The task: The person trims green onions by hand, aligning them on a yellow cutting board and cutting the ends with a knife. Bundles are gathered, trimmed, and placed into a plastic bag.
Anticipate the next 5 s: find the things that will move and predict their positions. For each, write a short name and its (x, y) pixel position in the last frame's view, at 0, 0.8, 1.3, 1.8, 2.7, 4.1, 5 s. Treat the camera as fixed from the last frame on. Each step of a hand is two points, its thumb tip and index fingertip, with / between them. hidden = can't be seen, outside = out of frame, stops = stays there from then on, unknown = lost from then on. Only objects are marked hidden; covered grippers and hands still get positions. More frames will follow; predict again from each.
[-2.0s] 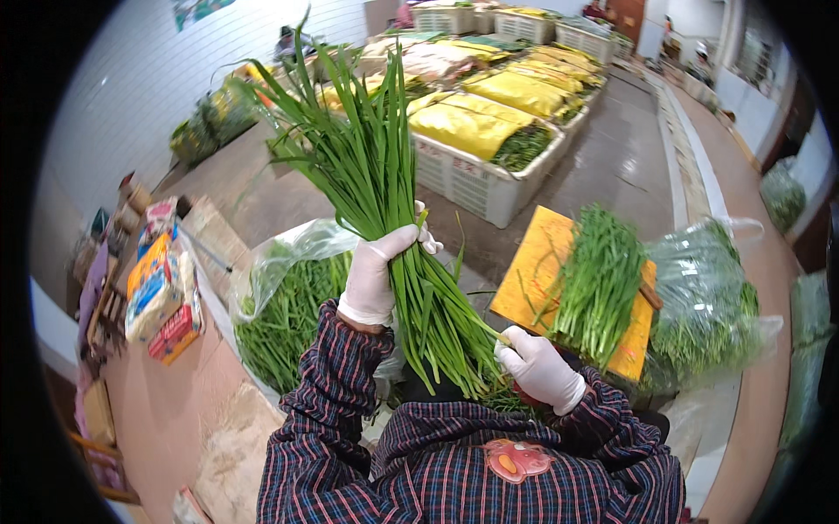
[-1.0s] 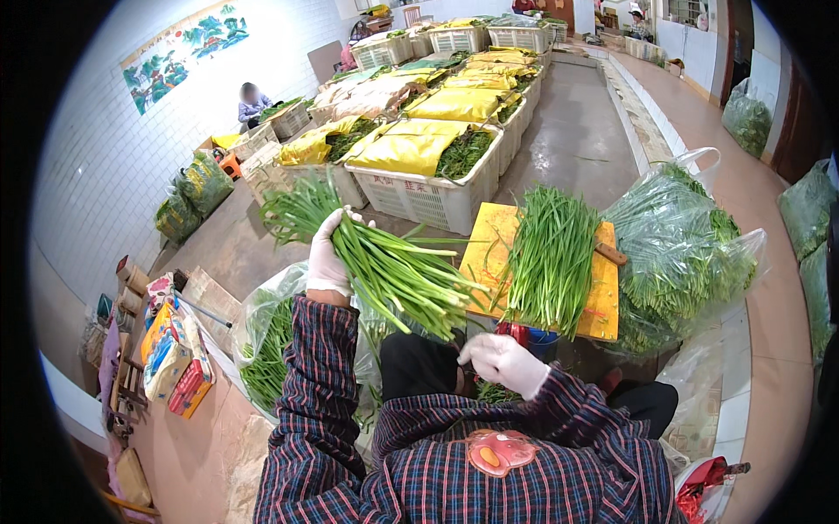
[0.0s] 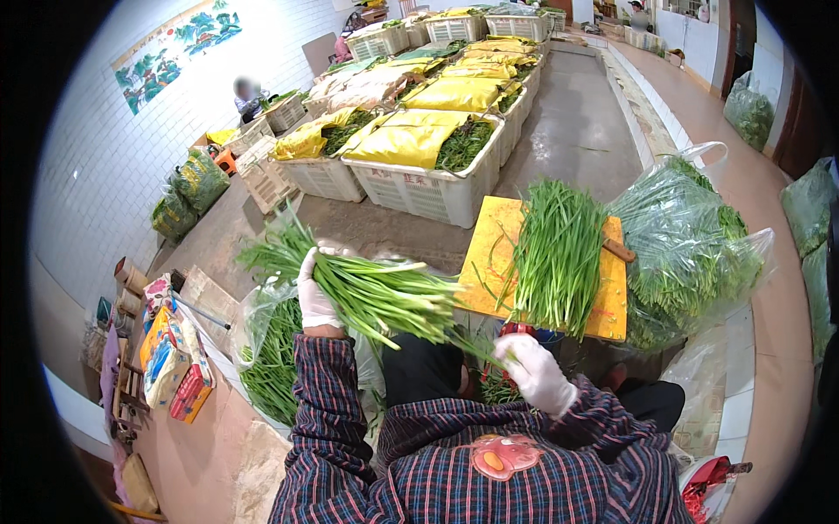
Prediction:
handful of green onions: (354, 286) (352, 294) (328, 305) (336, 300) (322, 339) (355, 269) (380, 287)
single green onion stalk: hidden hidden hidden (454, 350) (550, 102) hidden hidden
left hand: (312, 249)/(320, 246) (307, 253)/(319, 255) (281, 263)/(292, 247) (308, 261)/(314, 253) (285, 308)/(292, 304) (376, 271)/(383, 260) (376, 264)/(383, 263)
right hand: (504, 368)/(500, 356) (488, 322)/(494, 301) (515, 393)/(522, 391) (477, 370)/(489, 369) (599, 159)/(586, 186) (401, 294)/(409, 263) (441, 323)/(442, 293)

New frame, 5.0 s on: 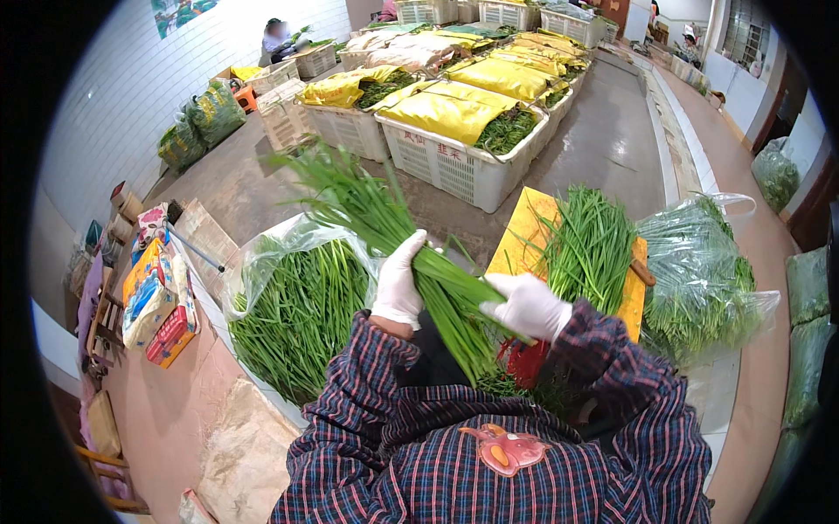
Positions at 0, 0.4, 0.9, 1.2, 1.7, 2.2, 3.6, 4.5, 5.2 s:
handful of green onions: (417, 262) (413, 266) (423, 274) (421, 276) (415, 284) (419, 284) (397, 291) (361, 286) (378, 281)
left hand: (418, 236)/(424, 236) (401, 235)/(409, 238) (399, 242)/(412, 246) (396, 245)/(407, 249) (382, 252)/(399, 255) (395, 255)/(413, 259) (374, 267)/(389, 265) (318, 258)/(339, 253) (337, 254)/(355, 252)
right hand: (479, 312)/(481, 280) (481, 282)/(484, 255) (510, 308)/(508, 298) (510, 300)/(502, 298) (534, 342)/(536, 324) (495, 311)/(484, 305) (460, 329)/(443, 320) (505, 367)/(507, 333) (471, 326)/(478, 327)

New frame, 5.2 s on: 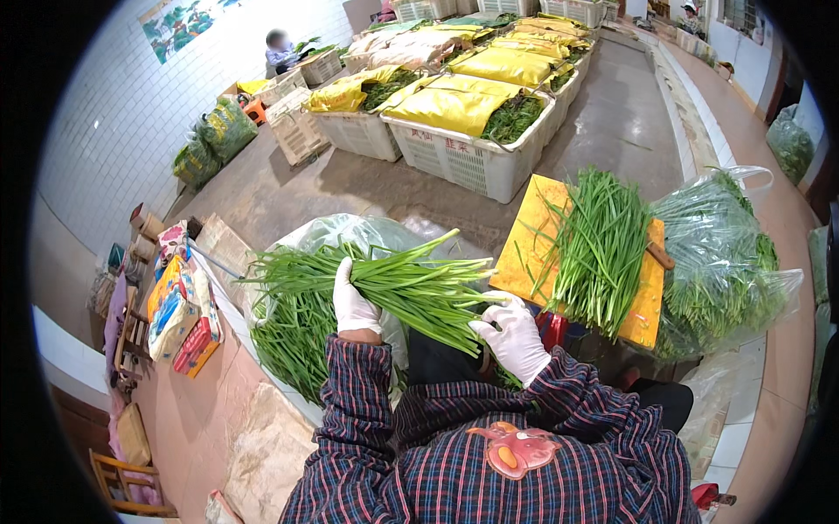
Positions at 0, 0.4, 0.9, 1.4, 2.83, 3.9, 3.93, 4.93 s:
handful of green onions: (387, 282) (373, 283) (384, 284) (389, 292) (355, 313) (375, 313) (374, 312) (368, 306)
left hand: (345, 259)/(362, 255) (325, 265)/(344, 259) (342, 263)/(357, 258) (339, 265)/(349, 264) (301, 274)/(307, 261) (324, 277)/(333, 266) (324, 277)/(333, 265) (322, 269)/(331, 254)
right hand: (477, 322)/(485, 323) (543, 386)/(550, 379) (479, 334)/(482, 334) (488, 327)/(486, 315) (523, 374)/(524, 352) (494, 344)/(506, 345) (491, 342)/(505, 343) (548, 397)/(562, 389)

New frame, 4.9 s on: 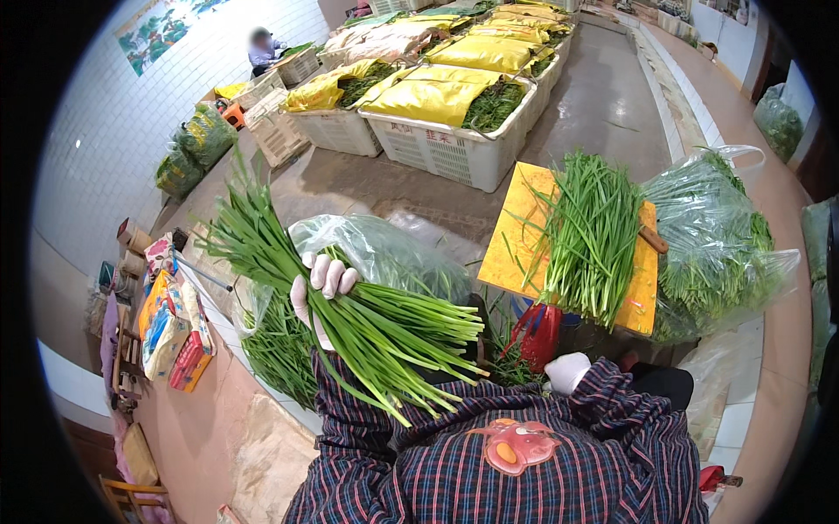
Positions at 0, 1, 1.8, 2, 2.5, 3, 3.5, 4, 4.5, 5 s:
handful of green onions: (349, 314) (454, 265) (432, 302) (440, 305) (561, 191) outside (578, 219) (585, 217) hidden hidden
left hand: (298, 280)/(306, 263) (415, 223)/(424, 225) (445, 323)/(476, 315) (451, 319)/(471, 315) (579, 202)/(580, 208) outside (590, 237)/(579, 236) (602, 241)/(581, 240) (593, 265)/(589, 242) (536, 259)/(521, 261)
right hand: (544, 388)/(558, 379) (465, 324)/(450, 328) (455, 350)/(468, 311) (473, 331)/(488, 305) (578, 268)/(592, 266) (565, 255)/(574, 259) (589, 271)/(596, 278) (583, 281)/(587, 280) (580, 237)/(576, 231) (569, 250)/(571, 248)

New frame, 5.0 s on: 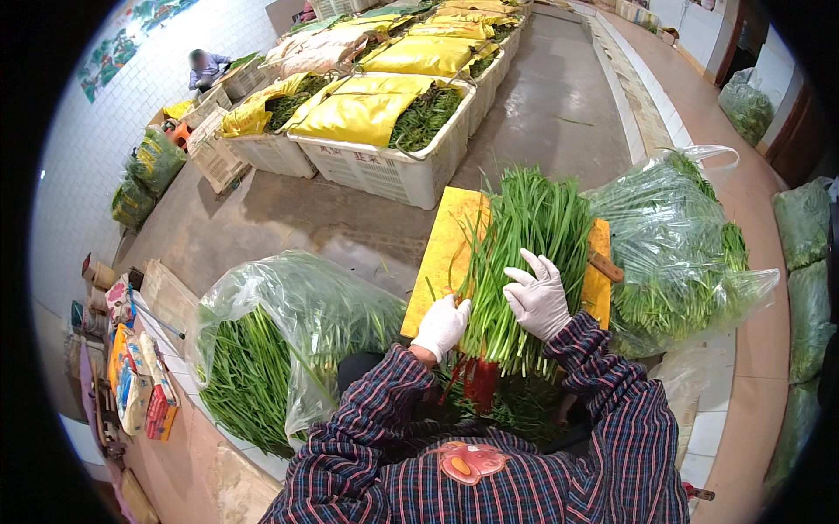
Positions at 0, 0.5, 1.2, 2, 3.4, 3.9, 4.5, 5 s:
large bundle of green onions: (524, 269) (527, 266) (516, 265) (523, 264) (526, 258) (526, 256) stops
red tying string: hidden hidden hidden (555, 333) (522, 308) (496, 301) hidden hidden
left hand: (472, 302)/(459, 300) (527, 303)/(485, 283) (491, 293)/(495, 276) (527, 319)/(484, 268) (528, 311)/(489, 270) (516, 310)/(495, 281) (511, 327)/(497, 296) (516, 332)/(504, 307)
right hand: (508, 295)/(511, 292) (514, 278)/(506, 271) (524, 320)/(529, 326) (561, 347)/(565, 344) (537, 312)/(539, 301) (502, 304)/(507, 302) (495, 314)/(491, 308) (503, 321)/(496, 309)

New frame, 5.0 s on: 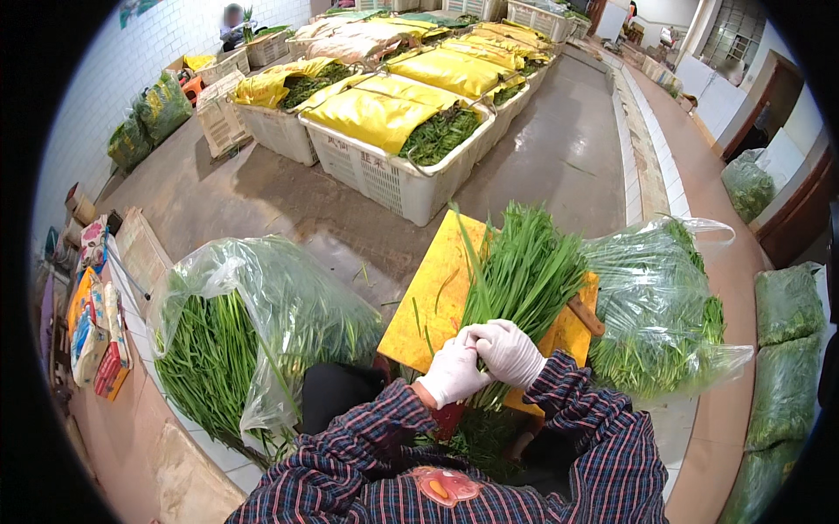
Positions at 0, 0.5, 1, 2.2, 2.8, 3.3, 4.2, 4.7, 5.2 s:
left hand: (492, 370)/(483, 343) (446, 330)/(441, 335) (455, 329)/(444, 331) (454, 326)/(443, 322) (452, 324)/(446, 323) (460, 328)/(458, 328) stops
right hand: (481, 357)/(477, 345) (481, 348)/(478, 342) (475, 342)/(473, 334) (477, 344)/(476, 335) (477, 345)/(477, 336) (483, 337)/(484, 329) (477, 333)/(475, 324) (473, 334)/(473, 328) (470, 331)/(469, 322)

